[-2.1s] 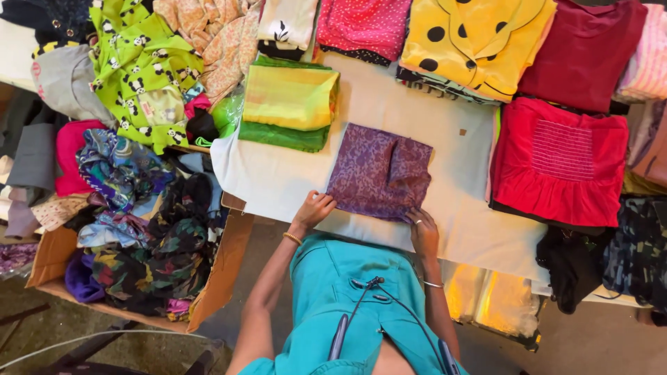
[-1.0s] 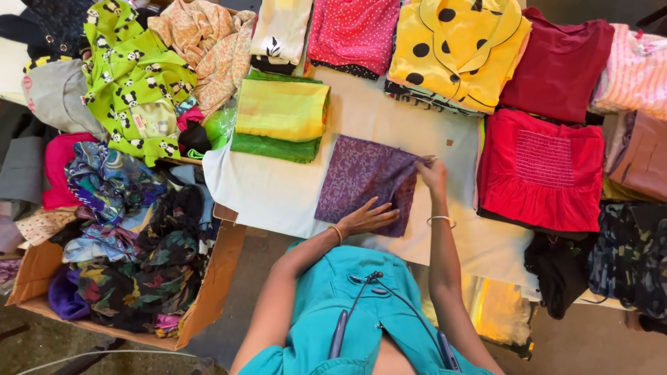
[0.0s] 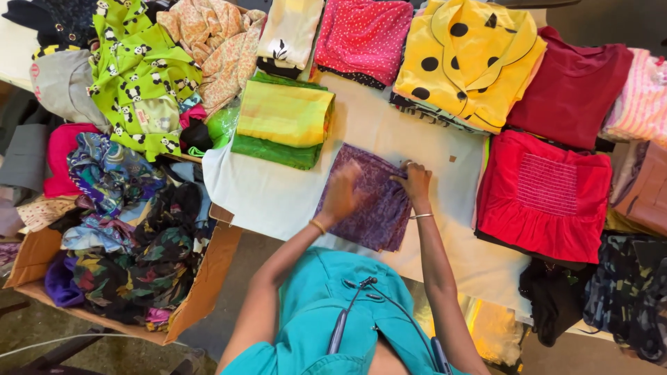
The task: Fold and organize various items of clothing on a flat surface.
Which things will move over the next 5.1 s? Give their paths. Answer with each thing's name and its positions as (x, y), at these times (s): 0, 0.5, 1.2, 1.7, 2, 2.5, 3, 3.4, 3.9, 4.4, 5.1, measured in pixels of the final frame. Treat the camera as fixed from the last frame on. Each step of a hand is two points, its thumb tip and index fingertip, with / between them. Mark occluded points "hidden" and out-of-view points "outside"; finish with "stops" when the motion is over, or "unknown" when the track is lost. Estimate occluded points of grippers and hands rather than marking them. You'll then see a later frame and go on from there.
purple patterned cloth: (367, 198) (367, 198) (317, 210) (260, 94) (233, 37) (247, 107) (249, 105) (258, 91) (278, 102) (298, 113) (290, 107)
left hand: (367, 193)/(359, 167) (364, 167)/(370, 156) (277, 205)/(280, 197) (227, 85)/(231, 76) (224, 90)/(234, 82) (241, 147)/(246, 145) (275, 127)/(271, 111) (308, 138)/(305, 108) (286, 128)/(287, 109) (322, 140)/(323, 120) (345, 150)/(354, 130)
right hand: (389, 178)/(403, 163) (400, 185)/(413, 175) (383, 213)/(381, 203) (361, 87)/(365, 80) (349, 94)/(345, 81) (326, 164)/(318, 148) (318, 178)/(316, 160) (291, 154)/(300, 132) (261, 131)/(272, 112) (351, 133)/(383, 123) (311, 128)/(319, 112)

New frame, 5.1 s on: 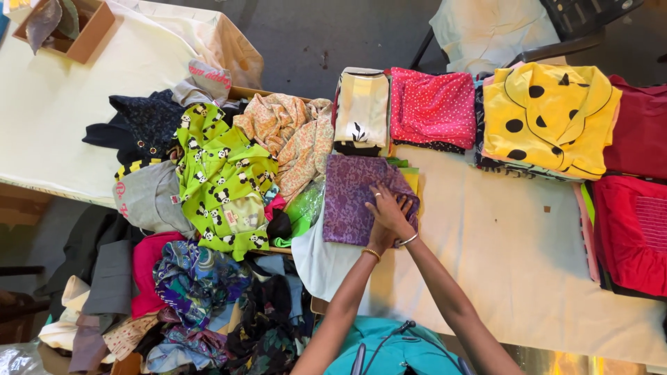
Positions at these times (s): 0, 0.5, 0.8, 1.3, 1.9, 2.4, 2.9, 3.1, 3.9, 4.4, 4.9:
purple patterned cloth: (367, 198) (369, 198) (369, 200) (369, 201) (359, 185) (346, 183) (341, 179) stops
dark floral garment: (261, 318) (261, 318) (261, 318) (261, 318) (261, 318) (234, 319) (175, 311) (139, 357) outside stops
lime green panda-print garment: (224, 179) (224, 179) (224, 179) (224, 179) (224, 179) (224, 179) (224, 179) (224, 179) (224, 179) (193, 166) (239, 217)
left hand: (402, 219)/(410, 199) (404, 224)/(407, 204) (406, 226)/(407, 208) (414, 263)/(411, 234) (254, 283)/(222, 289) (222, 294)/(218, 298) (160, 301)/(149, 306) (114, 364)/outside (208, 250)/(203, 254) (226, 215)/(223, 206) (316, 253)/(308, 251)
right hand: (365, 203)/(370, 185) (378, 182)/(376, 172) (374, 187)/(383, 165) (374, 188)/(380, 165) (359, 205)/(371, 179) (352, 200)/(367, 176) (329, 256)/(324, 237) (338, 253)/(334, 235) (340, 251)/(337, 238) (343, 250)/(341, 236) (323, 266)/(318, 241)

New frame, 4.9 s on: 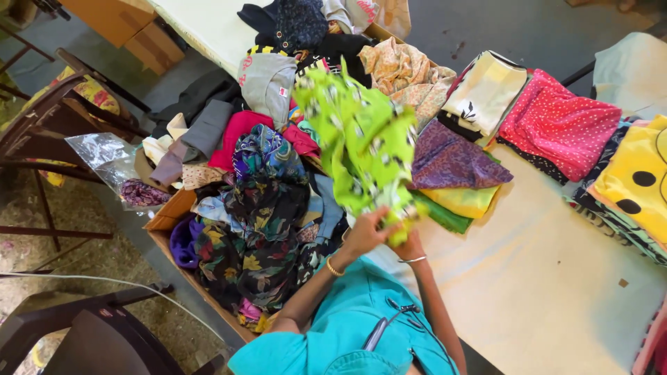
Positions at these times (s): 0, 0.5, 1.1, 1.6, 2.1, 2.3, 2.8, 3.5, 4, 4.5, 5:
lime green panda-print garment: (361, 146) (351, 237) (303, 203) (244, 206) stops
mint green printed T-shirt: hidden (350, 127) (350, 127) (350, 127) (354, 127) (395, 158) (365, 249) (437, 292) (591, 337) outside hidden
left hand: (394, 220)/(386, 214) (346, 192)/(366, 179) (273, 226)/(272, 221) (333, 191)/(328, 181) (384, 157)/(386, 151) (409, 201)/(402, 195) (330, 306)/(318, 286) (444, 280)/(459, 280) (440, 178)/(416, 163) outside outside
right hand: (382, 237)/(390, 214) (378, 289)/(365, 268) (436, 249)/(426, 237) (453, 250)/(452, 241) (426, 277)/(430, 266) (419, 265)/(448, 240) (375, 249)/(382, 238) (421, 317)/(433, 290) outside outside (511, 356)/(520, 350)

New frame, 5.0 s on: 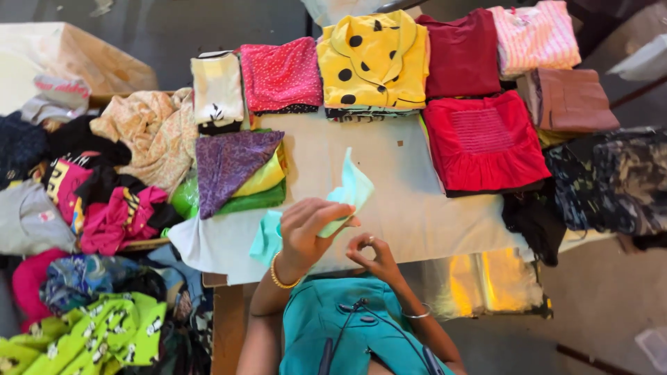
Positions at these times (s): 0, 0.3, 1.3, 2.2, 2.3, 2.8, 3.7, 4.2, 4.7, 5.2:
mint green printed T-shirt: (339, 200) (334, 242) (364, 214) (347, 214) (347, 221) (290, 226) (313, 104) (288, 143) (305, 191) (304, 198)
left hand: (361, 220)/(351, 209) (410, 259)/(427, 258) (376, 245)/(384, 241) (371, 256)/(371, 226) (351, 243)/(350, 225) (244, 260)/(242, 252) (176, 28)/(172, 23) (222, 217)/(230, 208) (235, 243)/(244, 237) (238, 256)/(227, 263)
right hand: (349, 256)/(353, 245) (369, 252)/(369, 227) (371, 243)/(365, 232) (368, 257)/(369, 231) (381, 246)/(385, 222) (404, 262)/(406, 247) (473, 94)/(487, 109) (451, 203)/(447, 196) (415, 229)/(414, 226) (403, 241)/(410, 238)

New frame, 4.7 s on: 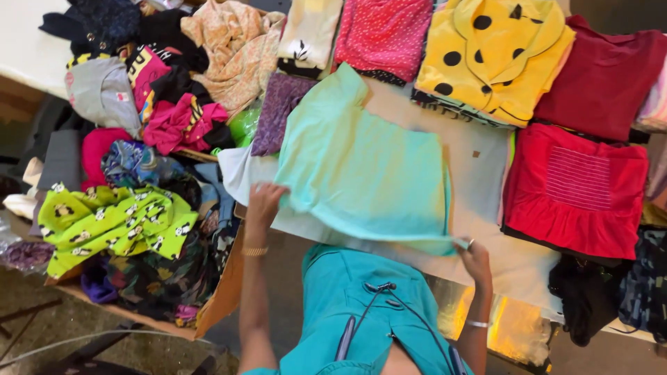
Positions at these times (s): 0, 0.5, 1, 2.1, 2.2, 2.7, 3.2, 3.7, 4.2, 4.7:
mint green printed T-shirt: (363, 172) (359, 173) (358, 179) (361, 185) (364, 184) (367, 184) (370, 183) (379, 177) (378, 180) (373, 186)
left hand: (277, 194)/(287, 191) (274, 202)/(262, 203) (261, 207)/(256, 207) (335, 207)/(325, 185) (337, 206)/(328, 186) (360, 110)/(368, 102) (358, 105)/(359, 106) (352, 95)/(358, 93) (308, 165)/(315, 157) (302, 158)/(289, 149)
right hand: (455, 243)/(455, 240) (437, 248)/(445, 247) (476, 236)/(470, 241) (474, 185)/(478, 192) (480, 188)/(490, 188) (463, 175)/(461, 163) (470, 167)/(479, 170) (481, 167)/(484, 161) (477, 203)/(473, 194) (468, 210)/(480, 207)

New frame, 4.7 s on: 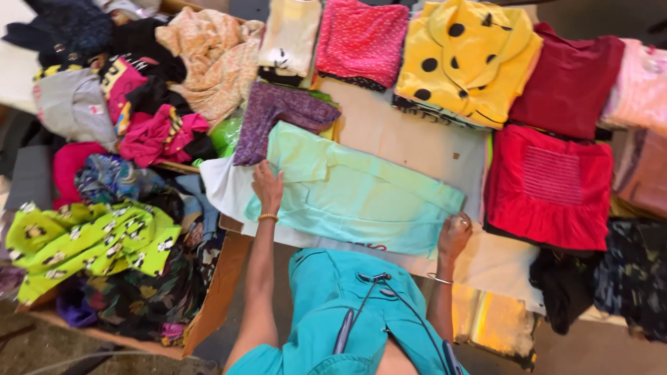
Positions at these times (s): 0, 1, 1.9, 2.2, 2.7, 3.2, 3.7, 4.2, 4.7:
mint green printed T-shirt: (356, 196) (358, 185) (358, 188) (350, 189) (328, 195) (304, 196) (301, 198) (310, 193) (358, 207)
left hand: (284, 170)/(270, 161) (413, 253)/(418, 222) (432, 266)/(441, 249) (445, 255)/(452, 247) (376, 237)/(377, 228) (259, 215)/(252, 212) (273, 215)/(265, 194) (299, 198)/(310, 175) (372, 158)/(374, 153)
right hand: (449, 216)/(461, 212) (432, 246)/(442, 251) (469, 228)/(473, 225) (454, 197)/(474, 192) (410, 176)/(429, 171) (305, 183)/(322, 168) (333, 223)/(340, 222) (331, 213)/(337, 206) (391, 221)/(396, 189)

